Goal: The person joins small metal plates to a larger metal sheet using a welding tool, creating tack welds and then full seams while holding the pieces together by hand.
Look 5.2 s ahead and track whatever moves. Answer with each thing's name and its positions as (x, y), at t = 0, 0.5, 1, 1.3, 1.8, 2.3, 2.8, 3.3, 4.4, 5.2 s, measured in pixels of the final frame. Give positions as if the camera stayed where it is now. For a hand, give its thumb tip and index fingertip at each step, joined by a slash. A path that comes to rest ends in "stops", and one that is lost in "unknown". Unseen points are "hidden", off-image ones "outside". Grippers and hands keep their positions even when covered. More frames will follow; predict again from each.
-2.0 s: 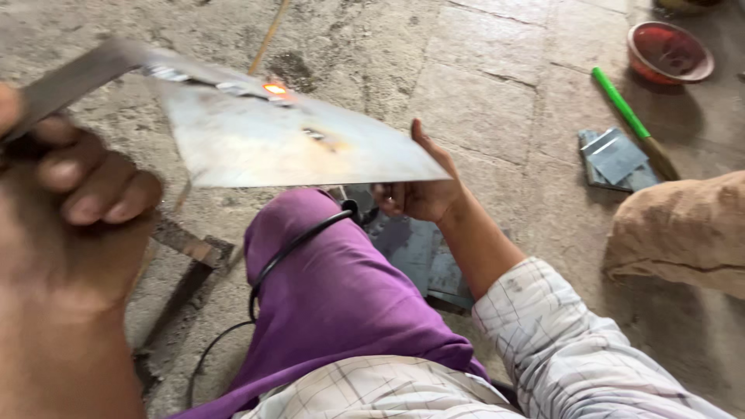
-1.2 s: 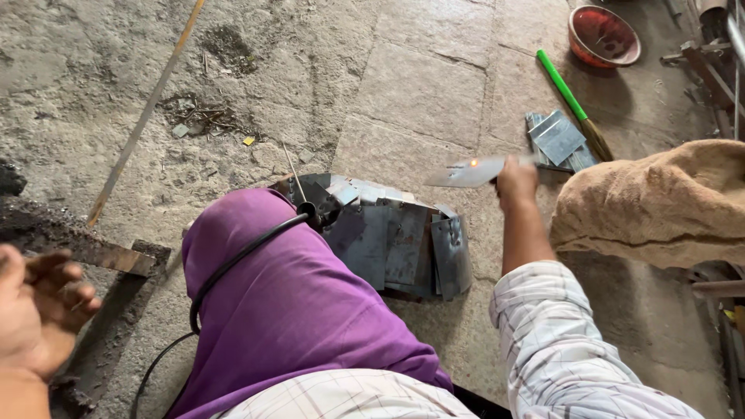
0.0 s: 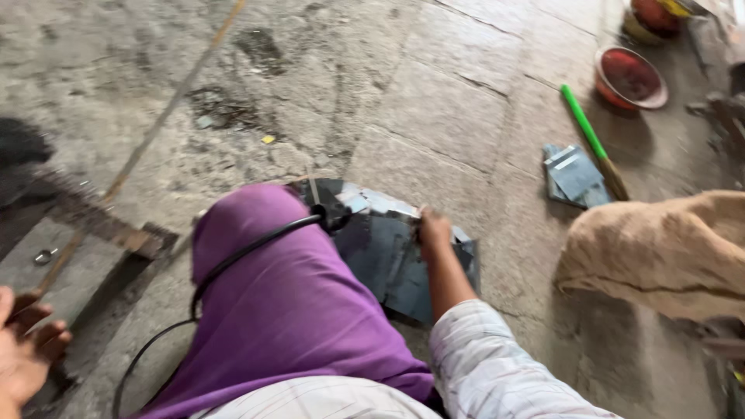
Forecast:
left hand: (13, 299)/(39, 300) (51, 385)/(64, 410) outside outside outside outside outside outside outside outside
right hand: (424, 204)/(419, 215) (208, 265)/(198, 257) outside outside outside outside outside outside (215, 371)/(177, 386) (222, 365)/(194, 373)

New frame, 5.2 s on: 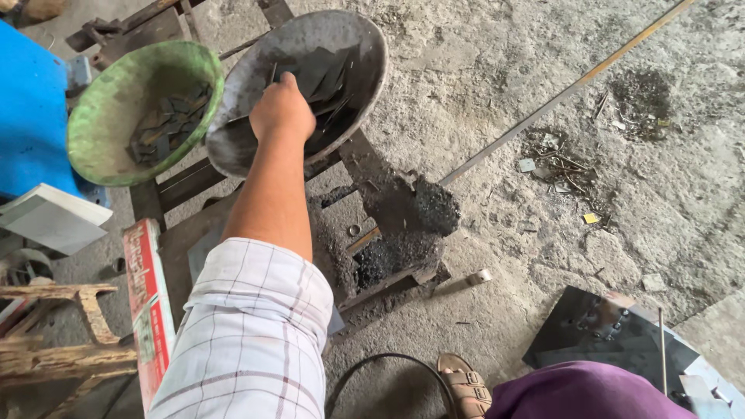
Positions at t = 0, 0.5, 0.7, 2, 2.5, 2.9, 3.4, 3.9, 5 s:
bent metal strip: (279, 77) (315, 87) (300, 105) (259, 323) (258, 324) (254, 329) (257, 327) stops
left hand: (296, 105)/(291, 90) (292, 98)/(291, 96) (277, 143)/(290, 141) (267, 349)/(272, 337) (265, 349)/(269, 334) (264, 355)/(268, 340) (265, 353)/(269, 339) stops

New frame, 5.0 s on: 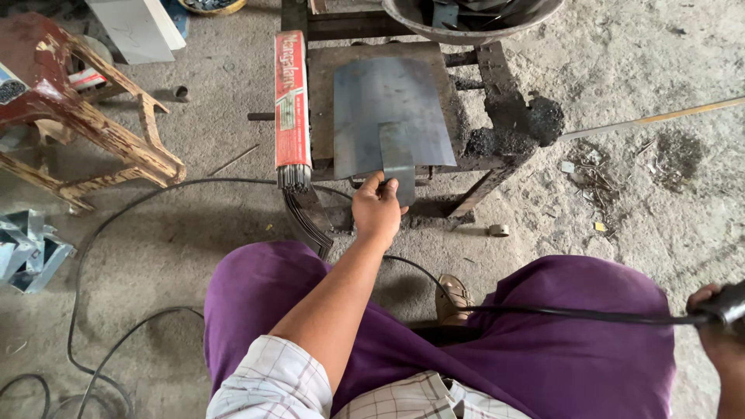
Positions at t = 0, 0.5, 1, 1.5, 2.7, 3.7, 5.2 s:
black welding electrode holder with cable: (724, 306) (711, 141) (524, 183) (529, 185) (529, 192) (523, 192) (530, 181)
right hand: (743, 293)/(724, 278) (631, 180)/(665, 160) (468, 223)/(525, 169) (470, 223)/(528, 169) (464, 229)/(521, 175) (466, 229)/(518, 177) (469, 213)/(490, 183)

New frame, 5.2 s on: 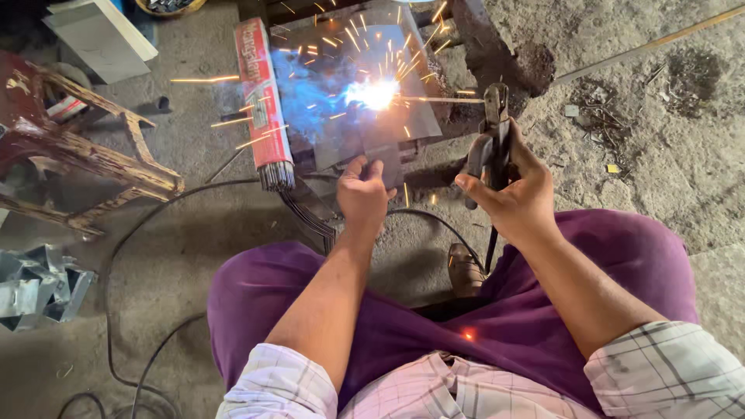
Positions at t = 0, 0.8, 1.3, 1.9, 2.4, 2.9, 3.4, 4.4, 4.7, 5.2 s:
bent metal strip: (381, 145) (380, 143) (382, 144) (383, 147) (383, 149) (381, 140) (392, 129) (413, 120) (417, 121) (419, 122)
black welding electrode holder with cable: (492, 149) (494, 145) (491, 146) (484, 148) (482, 148) (571, 148) (609, 124) (364, 262) (360, 249) (352, 246)
left hand: (379, 163)/(374, 153) (380, 162)/(372, 150) (381, 161)/(379, 159) (380, 162)/(378, 158) (380, 161)/(378, 155) (380, 159)/(381, 160) (391, 160)/(361, 162) (406, 159)/(425, 166) (407, 159)/(427, 174) (411, 161)/(431, 177)
right hand: (462, 179)/(481, 142) (463, 179)/(481, 142) (464, 184)/(489, 132) (458, 190)/(491, 125) (456, 191)/(498, 118) (590, 116)/(577, 126) (625, 124)/(597, 111) (392, 288)/(374, 252) (384, 277)/(367, 243) (378, 272)/(361, 240)

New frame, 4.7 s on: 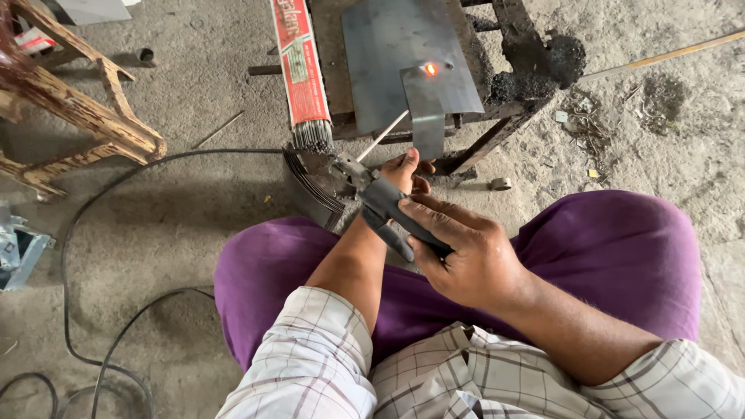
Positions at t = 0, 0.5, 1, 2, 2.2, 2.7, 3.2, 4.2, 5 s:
bent metal strip: (425, 111) (424, 112) (425, 112) (428, 118) (424, 119) (427, 123) (426, 126) (424, 131) (435, 123)
black welding electrode holder with cable: (392, 209) (382, 207) (376, 206) (378, 211) (374, 211) (376, 210) (376, 210) (476, 153) (542, 150)
left hand: (411, 146)/(425, 164) (415, 148)/(430, 167) (416, 147)/(424, 167) (417, 150)/(429, 172) (413, 149)/(429, 170) (415, 151)/(425, 161) (415, 163)/(427, 166) (417, 171)/(414, 189) (410, 175)/(391, 196)
right hand: (412, 240)/(403, 202) (405, 236)/(395, 200) (398, 238)/(389, 206) (400, 244)/(390, 209) (397, 242)/(388, 209) (400, 240)/(388, 208) (399, 239)/(384, 208) (474, 185)/(488, 146) (520, 178)/(555, 136)

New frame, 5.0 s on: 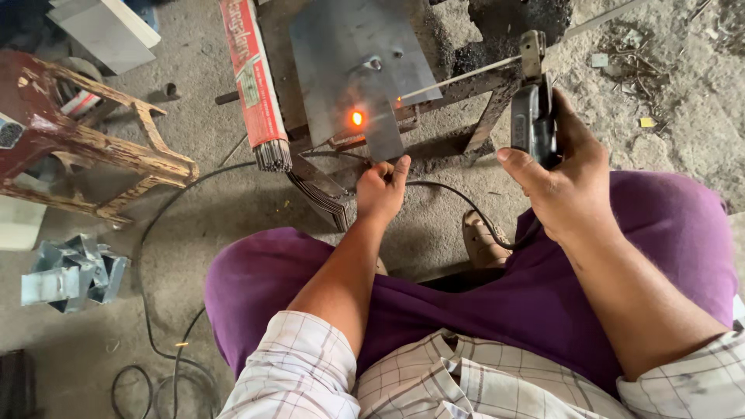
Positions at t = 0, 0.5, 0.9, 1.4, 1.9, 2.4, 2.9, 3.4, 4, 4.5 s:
black welding electrode holder with cable: (533, 114) (523, 119) (525, 116) (528, 118) (519, 112) (519, 113) (513, 117) (514, 117) (514, 112) (550, 87)
left hand: (408, 159)/(397, 182) (417, 168)/(403, 188) (438, 219)/(417, 221) (434, 222)/(415, 219) (433, 223)/(414, 220) (433, 221)/(415, 217) (435, 224)/(416, 220) (434, 222)/(418, 219) (438, 217)/(423, 214) (471, 221)/(449, 217)
right hand: (505, 156)/(553, 90) (496, 161)/(526, 98) (504, 156)/(527, 92) (504, 158)/(525, 92) (493, 152)/(523, 92) (494, 151)/(513, 89) (489, 158)/(518, 91) (489, 158)/(508, 96) (489, 154)/(505, 96) (540, 123)/(554, 69)

